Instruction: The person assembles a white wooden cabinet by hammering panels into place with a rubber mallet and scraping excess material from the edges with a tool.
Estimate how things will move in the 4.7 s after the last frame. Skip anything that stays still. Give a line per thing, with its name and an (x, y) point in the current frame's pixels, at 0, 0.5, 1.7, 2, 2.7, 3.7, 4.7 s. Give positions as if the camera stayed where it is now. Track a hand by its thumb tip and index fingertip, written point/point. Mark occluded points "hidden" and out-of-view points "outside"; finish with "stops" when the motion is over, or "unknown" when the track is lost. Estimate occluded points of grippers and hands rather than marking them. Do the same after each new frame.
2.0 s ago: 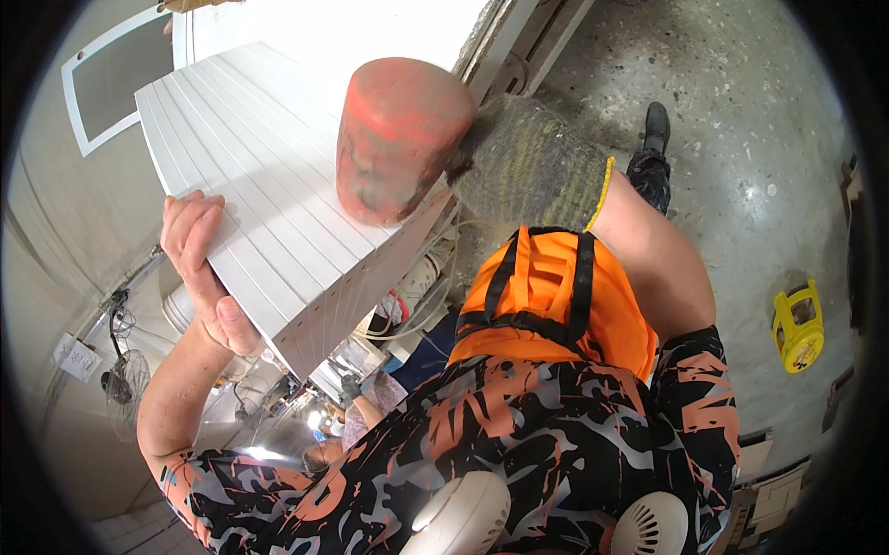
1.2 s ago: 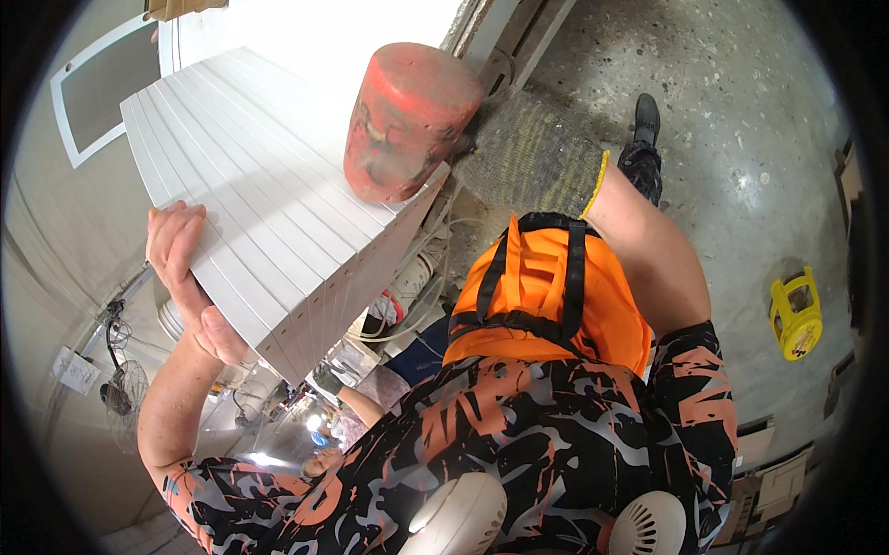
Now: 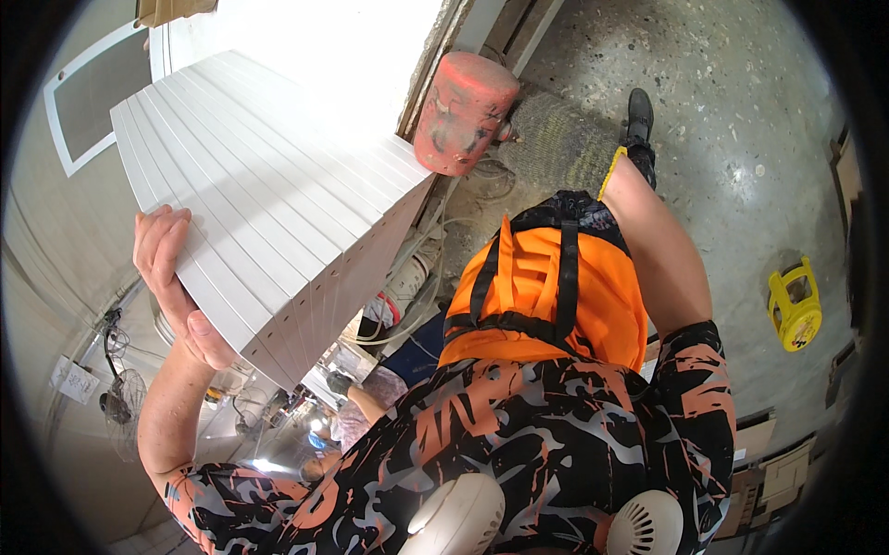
red rubber mallet: (464, 114) (472, 254) (407, 299) (404, 290) (370, 116) (391, 136) hidden
right hand: (504, 145)/(512, 136) (448, 290)/(409, 231) (398, 303)/(391, 275) (398, 291)/(392, 264) (433, 182)/(430, 163) (434, 174)/(433, 159) unknown

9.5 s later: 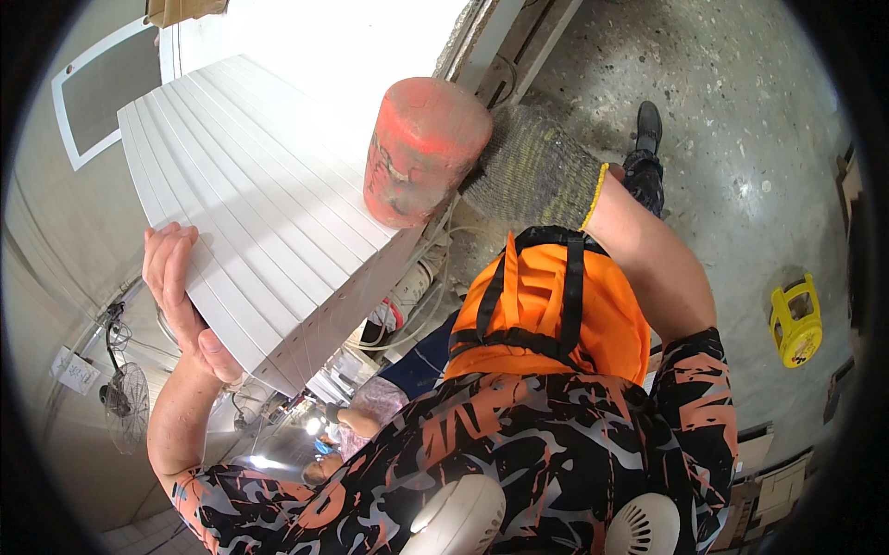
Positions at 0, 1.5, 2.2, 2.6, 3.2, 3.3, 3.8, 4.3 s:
red rubber mallet: (424, 150) (465, 138) (487, 125) (490, 134) hidden hidden outside outside
left hand: (209, 331)/(182, 236) (206, 332)/(179, 234) (205, 332)/(177, 233) (219, 331)/(194, 241) (301, 540)/(117, 498) unknown
right hand: (465, 181)/(460, 158) (495, 177)/(495, 152) (513, 168)/(521, 153) (519, 172)/(520, 166) (684, 39)/(674, 15) outside outside outside

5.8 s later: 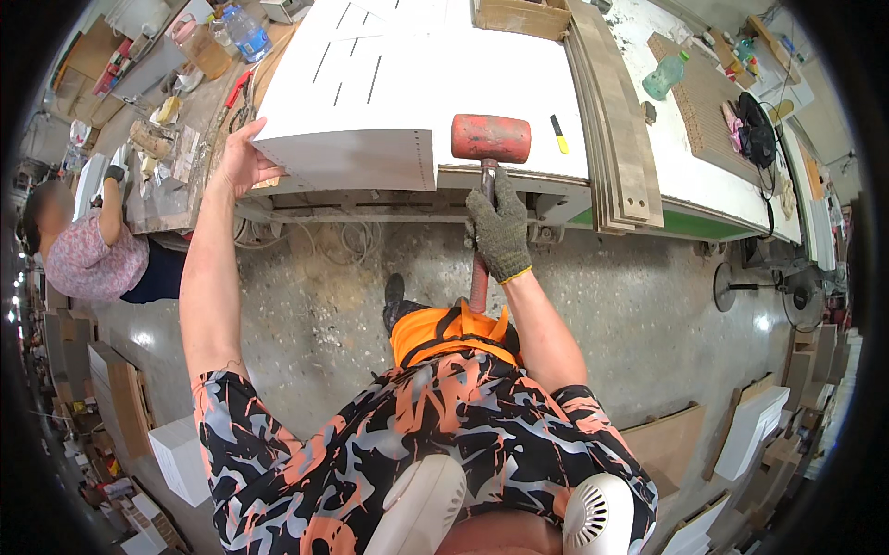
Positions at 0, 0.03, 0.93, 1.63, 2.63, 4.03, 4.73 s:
red rubber mallet: (490, 140) (488, 139) (476, 143) (472, 145) (473, 137) (466, 168) (469, 173)
right hand: (473, 198)/(479, 179) (471, 198)/(476, 179) (460, 201)/(466, 183) (460, 203)/(467, 182) (460, 199)/(476, 172) (453, 218)/(463, 195) (452, 218)/(469, 194)

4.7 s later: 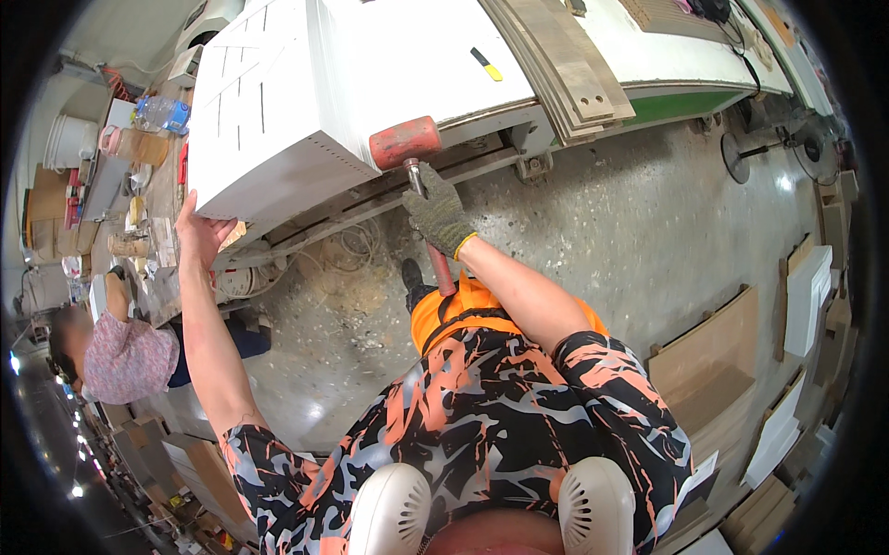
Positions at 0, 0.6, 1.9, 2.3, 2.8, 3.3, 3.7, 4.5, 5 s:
red rubber mallet: (406, 144) (397, 150) (392, 147) (392, 145) (391, 140) (401, 130) (383, 139) (387, 142) (395, 135)

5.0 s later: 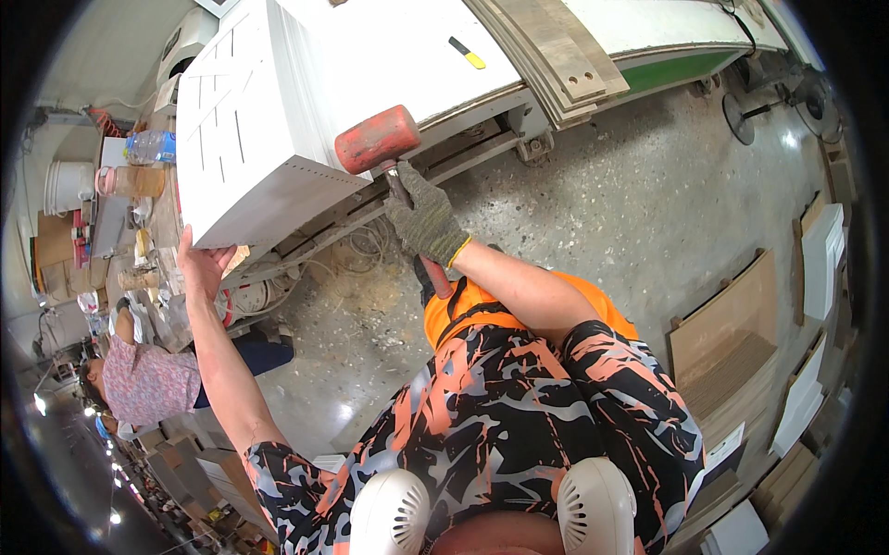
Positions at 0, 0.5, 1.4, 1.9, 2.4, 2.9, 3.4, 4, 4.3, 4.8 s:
red rubber mallet: (378, 140) (363, 147) (375, 145) (373, 143) (373, 141) (360, 130) (357, 140) (430, 117) (383, 152) (387, 151)
right hand: (390, 205)/(400, 166) (387, 208)/(393, 169) (386, 206)/(393, 171) (387, 207)/(394, 170) (386, 204)/(394, 170) (381, 197)/(386, 158) (381, 202)/(384, 168) (422, 172)/(431, 147) (395, 211)/(406, 175) (397, 207)/(404, 174)

